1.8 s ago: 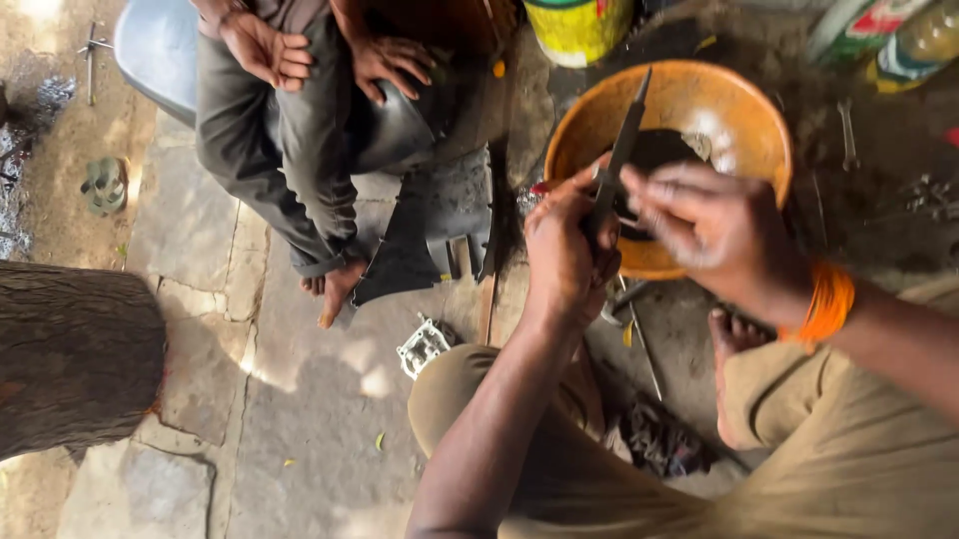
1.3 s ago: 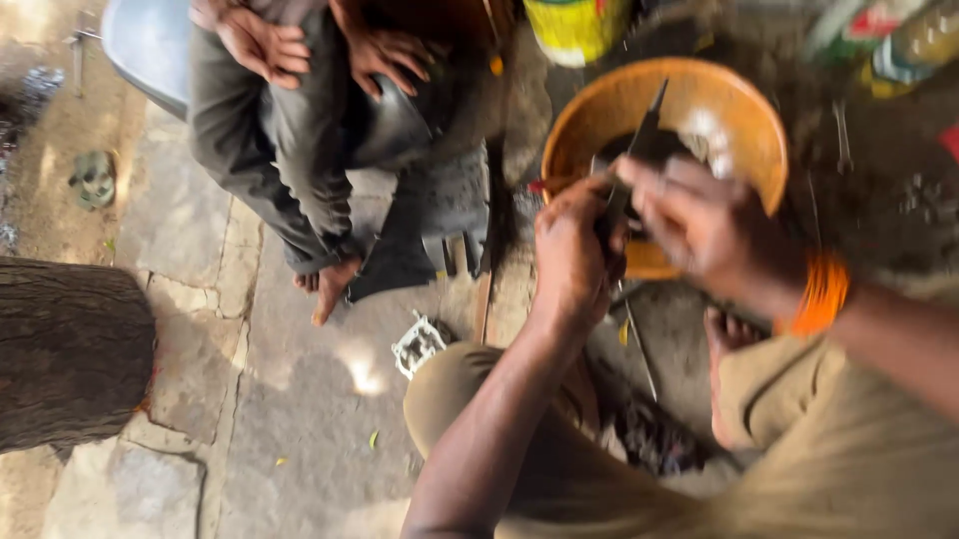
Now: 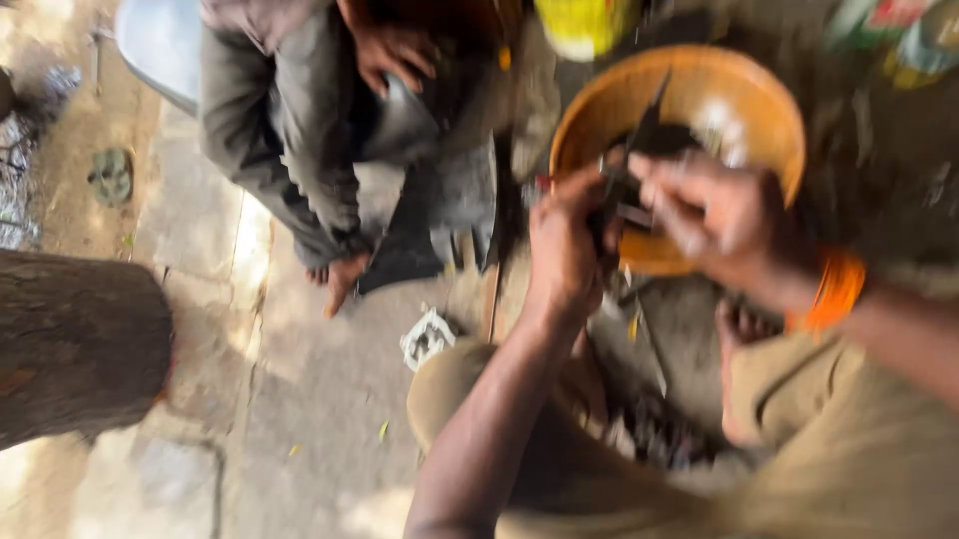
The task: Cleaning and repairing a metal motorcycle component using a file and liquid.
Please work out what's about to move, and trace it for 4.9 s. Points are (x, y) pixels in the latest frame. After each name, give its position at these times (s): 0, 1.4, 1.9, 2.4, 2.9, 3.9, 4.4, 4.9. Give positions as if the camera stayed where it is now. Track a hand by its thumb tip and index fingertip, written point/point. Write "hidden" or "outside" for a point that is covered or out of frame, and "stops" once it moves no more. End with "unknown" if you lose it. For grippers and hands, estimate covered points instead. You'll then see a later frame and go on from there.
short metal pin: (622, 165) (638, 150) (629, 168) (616, 169) (633, 157) (644, 128) (645, 112) (616, 183)
left hand: (588, 174)/(626, 166) (596, 196)/(636, 152) (596, 197)/(629, 157) (595, 200)/(629, 166) (594, 189)/(632, 166) (593, 203)/(628, 163) (594, 198)/(628, 155) (593, 188)/(625, 149)
right hand: (654, 185)/(638, 153) (665, 172)/(655, 141) (654, 196)/(639, 172) (652, 216)/(623, 187) (665, 174)/(647, 146) (655, 174)/(639, 144) (655, 175)/(642, 148) (647, 194)/(628, 172)

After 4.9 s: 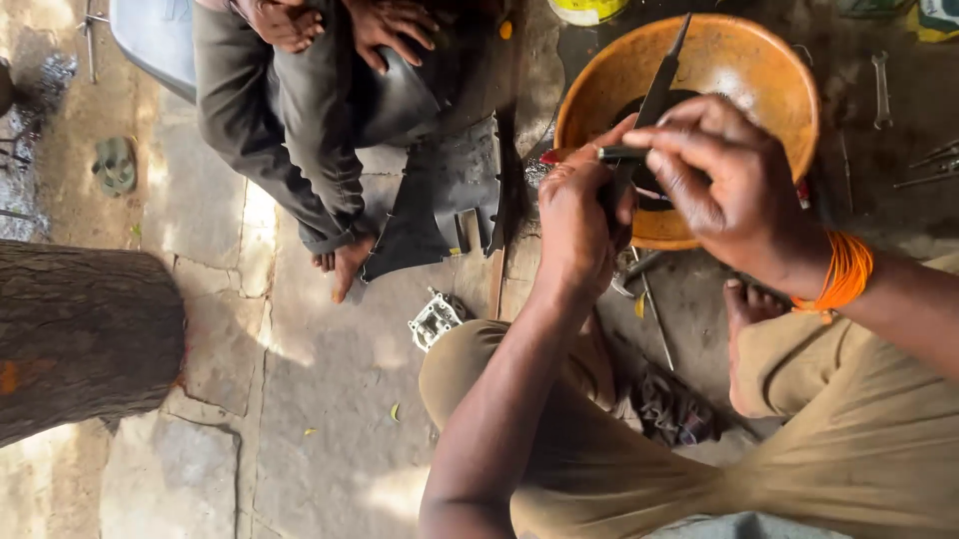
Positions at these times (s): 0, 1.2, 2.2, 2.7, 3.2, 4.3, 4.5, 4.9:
flat metal file: (644, 123) (649, 135) (653, 128) (648, 134) (638, 127) (656, 164) (661, 165) (648, 168)
short metal pin: (625, 154) (642, 120) (623, 155) (647, 111) (660, 108) (635, 183) (633, 179) (663, 135)
left hand: (601, 161)/(635, 120) (609, 172)/(644, 129) (598, 157)/(638, 136) (601, 166)/(640, 132) (599, 161)/(635, 116) (623, 179)/(653, 171) (624, 186)/(650, 203) (628, 192)/(643, 168)
right hand: (657, 166)/(638, 143) (685, 130)/(671, 87) (655, 163)/(639, 132) (663, 118)/(654, 94) (672, 126)/(661, 96) (667, 177)/(651, 155) (663, 180)/(652, 153) (684, 159)/(673, 128)

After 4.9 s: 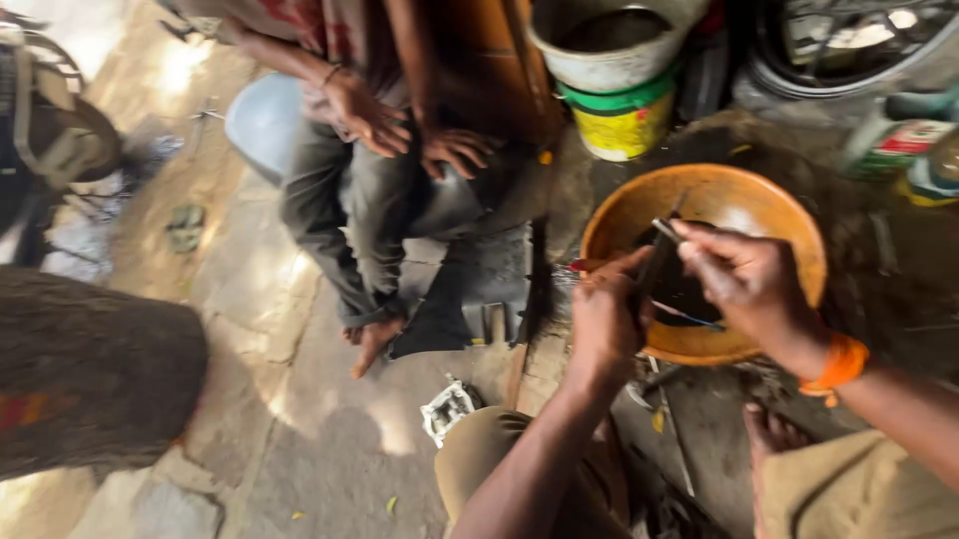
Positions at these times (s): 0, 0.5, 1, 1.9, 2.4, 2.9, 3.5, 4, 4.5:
flat metal file: (655, 260) (654, 237) (647, 228) (656, 228) (660, 222) (655, 219) (649, 223) (660, 215) (658, 209)
short metal pin: (668, 232) (659, 197) (643, 202) (661, 192) (649, 223) (660, 202) (640, 213) (638, 228) (634, 258)
left hand: (637, 280)/(651, 259) (616, 265)/(645, 239) (615, 252)/(645, 227) (621, 263)/(656, 238) (620, 258)/(652, 234) (614, 256)/(649, 220) (611, 254)/(643, 222) (616, 248)/(650, 224) (610, 243)/(640, 213)
right hand: (687, 254)/(677, 227) (675, 221)/(665, 201) (671, 287)/(650, 249) (675, 212)/(671, 181) (668, 228)/(654, 207) (682, 219)/(677, 202) (656, 248)/(645, 223) (679, 239)/(670, 207) (653, 279)/(642, 248)

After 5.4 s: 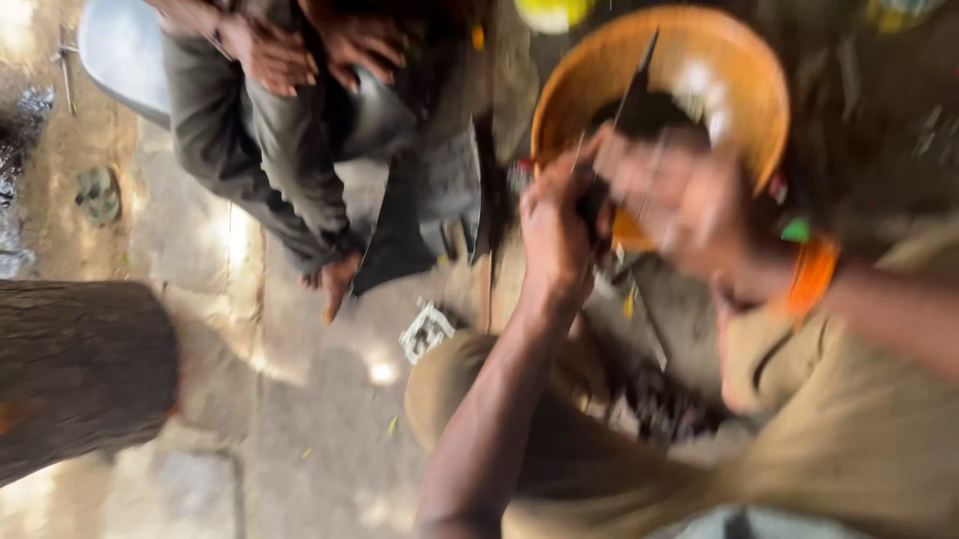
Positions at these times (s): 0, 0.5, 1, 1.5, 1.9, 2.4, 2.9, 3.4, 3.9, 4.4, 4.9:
flat metal file: (623, 117) (615, 132) (611, 130) (618, 139) (622, 138) (619, 136) (611, 137) (612, 138) (614, 124) (620, 136) (620, 134)
short metal pin: (596, 153) (612, 126) (609, 123) (622, 94) (607, 128) (628, 89) (627, 75) (622, 91) (615, 109) (615, 120) (624, 106)
right hand: (647, 109)/(637, 73) (637, 138)/(619, 119) (624, 147)/(615, 114) (640, 111)/(635, 77) (645, 174)/(634, 120) (633, 212)/(614, 183) (640, 92)/(627, 62) (643, 122)/(633, 105) (644, 154)/(635, 106) (642, 125)/(631, 105) (653, 118)/(644, 110)

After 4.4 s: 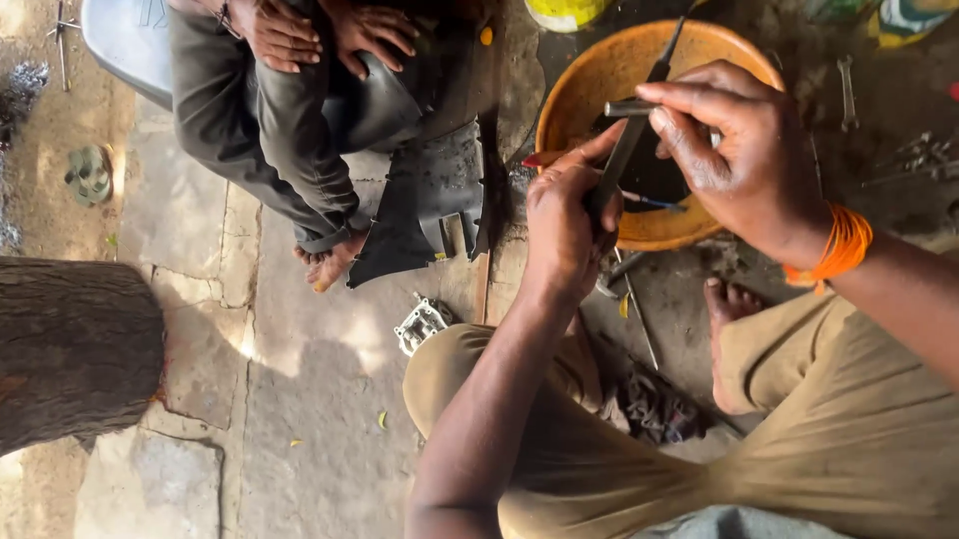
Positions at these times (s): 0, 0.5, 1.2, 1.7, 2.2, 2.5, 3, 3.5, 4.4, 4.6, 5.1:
flat metal file: (634, 127) (634, 125) (629, 138) (624, 118) (632, 126) (636, 111) (643, 121) (644, 120) (634, 122) (636, 123) (631, 168)
short metal pin: (631, 109) (640, 96) (624, 108) (624, 72) (640, 72) (619, 112) (606, 162) (606, 173) (650, 103) (649, 94) (618, 146)
left hand: (588, 174)/(630, 130) (586, 175)/(631, 127) (581, 164)/(618, 129) (579, 165)/(614, 122) (588, 180)/(619, 145) (584, 159)/(620, 125) (593, 175)/(628, 135) (581, 145)/(622, 121) (584, 174)/(624, 125) (585, 179)/(627, 129) (592, 192)/(625, 159)
right hand: (658, 116)/(648, 96) (669, 110)/(660, 101) (648, 140)/(640, 111) (629, 206)/(608, 173) (660, 91)/(652, 55) (657, 163)/(643, 128) (659, 97)/(651, 55) (643, 202)/(625, 167) (662, 131)/(663, 96) (671, 125)/(661, 86) (649, 164)/(628, 119)

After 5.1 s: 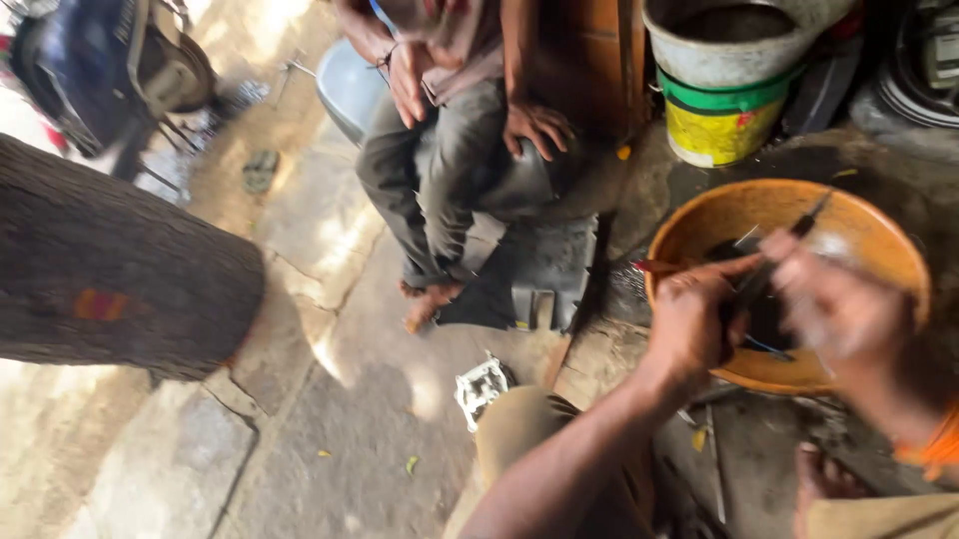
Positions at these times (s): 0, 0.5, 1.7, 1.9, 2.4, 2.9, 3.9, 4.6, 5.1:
flat metal file: (767, 269) (774, 252) (777, 239) (780, 242) (780, 235) (767, 216) (774, 229) stops
short metal pin: (758, 247) (782, 204) (807, 211) (786, 221) (792, 195) (759, 232) (782, 220) (738, 260) (727, 266)
left hand: (722, 281)/(762, 260) (734, 292)/(761, 251) (722, 267)/(764, 239) (726, 264)/(764, 246) (713, 259)/(762, 237) (710, 251)/(741, 233) (714, 264)/(759, 231) (713, 258)/(752, 230) (716, 246)/(756, 229)
right hand: (787, 270)/(774, 226) (797, 241)/(783, 200) (806, 262)/(798, 227) (798, 256)/(787, 210) (800, 239)/(794, 194) (776, 264)/(761, 232) (795, 248)/(797, 218) (772, 281)/(766, 238) (757, 276)/(745, 241)

